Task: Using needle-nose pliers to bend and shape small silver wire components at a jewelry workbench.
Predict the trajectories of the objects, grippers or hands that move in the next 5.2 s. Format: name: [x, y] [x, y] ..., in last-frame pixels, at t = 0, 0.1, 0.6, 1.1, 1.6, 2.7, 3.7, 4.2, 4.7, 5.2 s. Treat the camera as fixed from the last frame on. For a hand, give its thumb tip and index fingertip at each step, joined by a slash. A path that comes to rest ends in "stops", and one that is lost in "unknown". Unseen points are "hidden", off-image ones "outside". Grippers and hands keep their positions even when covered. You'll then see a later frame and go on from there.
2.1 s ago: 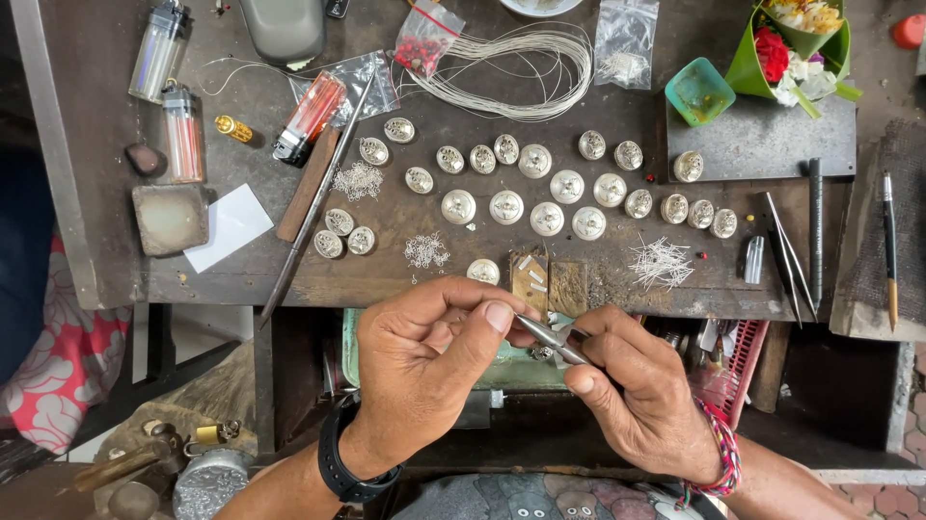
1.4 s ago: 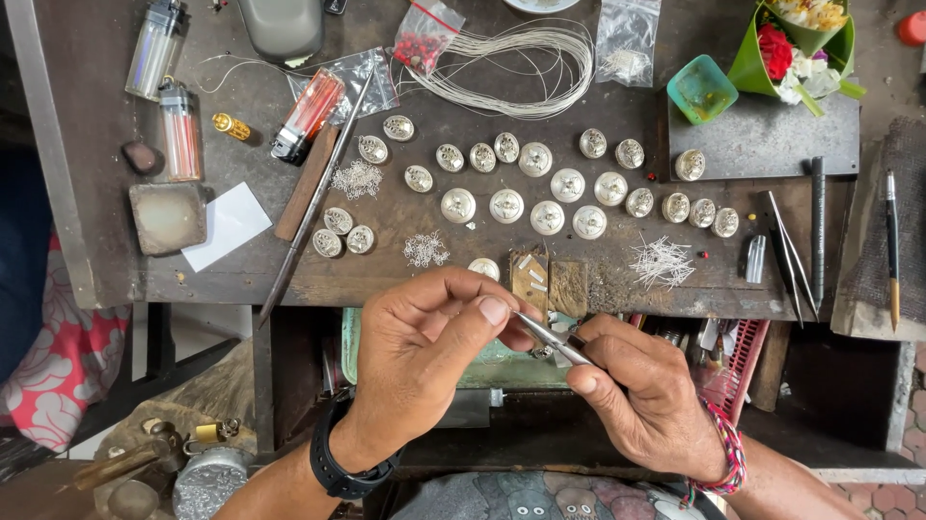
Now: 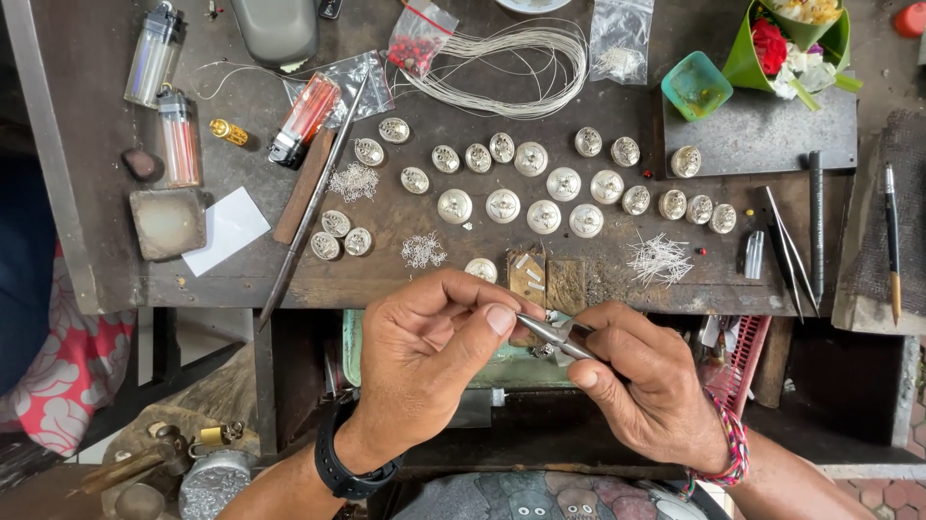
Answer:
steel needle-nose pliers: [569, 344] [570, 344] [583, 356] [585, 355] [585, 356] [582, 360] [573, 350] [612, 334] [738, 339] [731, 319]
small silver wire piece: [517, 313] [518, 313] [528, 326] [532, 323] [532, 328] [532, 327] hidden hidden hidden hidden
left hand: [508, 311]/[521, 314] [508, 311]/[520, 314] [536, 332]/[546, 308] [540, 331]/[544, 309] [526, 326]/[536, 316] [523, 323]/[532, 316] [386, 247]/[405, 240] [472, 262]/[466, 255] [627, 375]/[605, 359] [621, 360]/[598, 348]
right hand: [580, 371]/[590, 367] [582, 372]/[588, 366] [603, 378]/[600, 390] [610, 378]/[602, 388] [605, 383]/[616, 390] [597, 385]/[607, 395] [581, 375]/[585, 382] [625, 362]/[629, 345] [745, 374]/[786, 381] [731, 348]/[780, 368]

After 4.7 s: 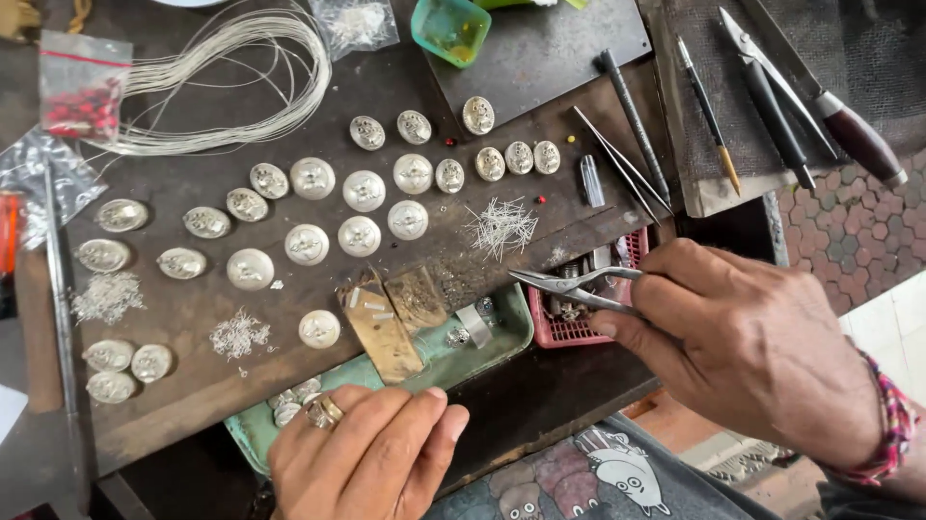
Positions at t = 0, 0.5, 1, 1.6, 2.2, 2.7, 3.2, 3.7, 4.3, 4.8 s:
steel needle-nose pliers: [586, 289] [573, 270] [564, 273] [563, 279] [445, 396] [381, 418] [413, 365] [392, 416] [393, 434] [402, 430]
small silver wire piece: hidden hidden hidden [490, 255] [349, 411] [297, 450] [396, 425] [273, 451] [298, 439] [310, 444]
left hand: [463, 408]/[439, 396] [457, 389]/[435, 381] [451, 391]/[433, 382] [447, 391]/[427, 380] [316, 443]/[330, 409] [286, 453]/[292, 439] [390, 432]/[394, 416] [250, 467]/[268, 450] [244, 479]/[263, 461] [241, 495]/[263, 471]
right hand: [601, 327]/[642, 314] [581, 304]/[633, 304] [573, 299]/[640, 307] [574, 307]/[648, 319] [464, 432]/[500, 403] [409, 473]/[439, 457] [393, 430]/[438, 401] [415, 429]/[448, 444] [410, 440]/[453, 458] [417, 443]/[464, 451]

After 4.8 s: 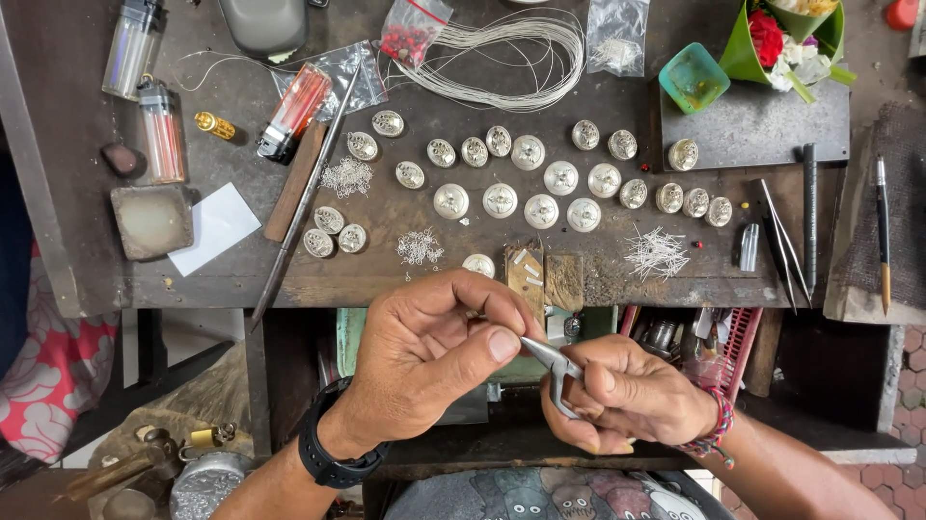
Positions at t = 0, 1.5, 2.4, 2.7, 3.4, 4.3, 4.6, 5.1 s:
steel needle-nose pliers: [566, 368] [574, 364] [565, 362] [578, 361] [570, 342] [603, 354] [613, 356] [612, 352]
small silver wire piece: [521, 338] [523, 337] [516, 336] [527, 335] [523, 321] [537, 342] [548, 345] [549, 336]
left hand: [511, 337]/[518, 332] [515, 341]/[518, 332] [506, 335]/[511, 334] [520, 334]/[527, 324] [521, 330]/[528, 314] [530, 338]/[536, 333] [535, 335]/[559, 333] [541, 339]/[553, 325]
right hand: [593, 377]/[603, 410] [579, 385]/[593, 398] [588, 384]/[584, 424] [594, 383]/[616, 404] [561, 363]/[582, 343] [618, 381]/[650, 376] [635, 377]/[664, 381] [627, 377]/[638, 375]

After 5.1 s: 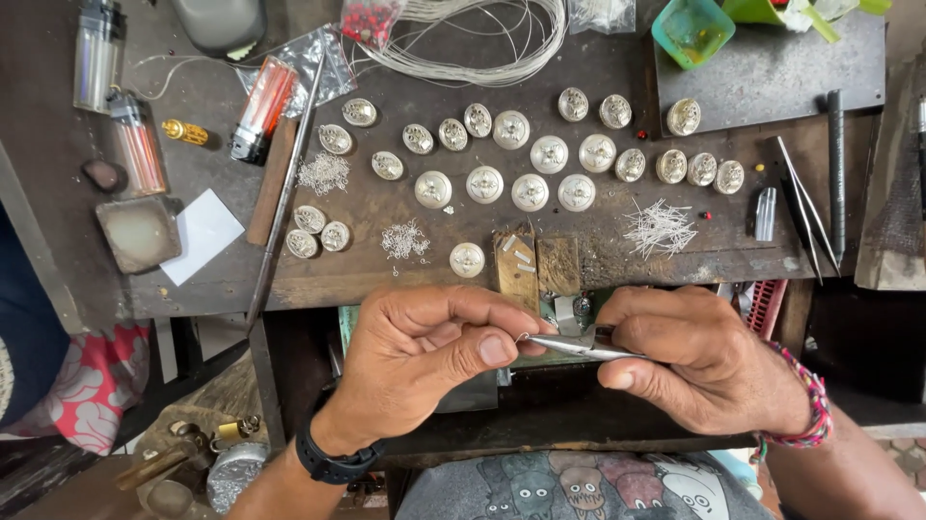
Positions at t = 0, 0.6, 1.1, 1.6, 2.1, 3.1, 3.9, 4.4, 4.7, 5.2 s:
steel needle-nose pliers: [596, 348] [570, 356] [560, 355] [559, 355] [557, 354] [541, 350] [535, 354] [542, 358] stops
small silver wire piece: [524, 337] [509, 331] [503, 325] [501, 323] [500, 323] [481, 321] [484, 320] [484, 323] [473, 325] [469, 331]
left hand: [510, 343]/[524, 325] [496, 341]/[507, 326] [490, 336]/[502, 323] [495, 337]/[501, 321] [496, 336]/[502, 319] [460, 320]/[477, 319] [464, 310]/[489, 316] [464, 321]/[486, 311] [464, 322]/[469, 311] [460, 320]/[466, 319]
right hand: [609, 376]/[627, 371] [572, 382]/[593, 377] [560, 379]/[587, 376] [557, 382]/[587, 386] [555, 382]/[579, 379] [549, 380]/[556, 371] [552, 377]/[566, 404] [565, 376]/[592, 402] [575, 369]/[595, 408] [570, 371]/[594, 410]

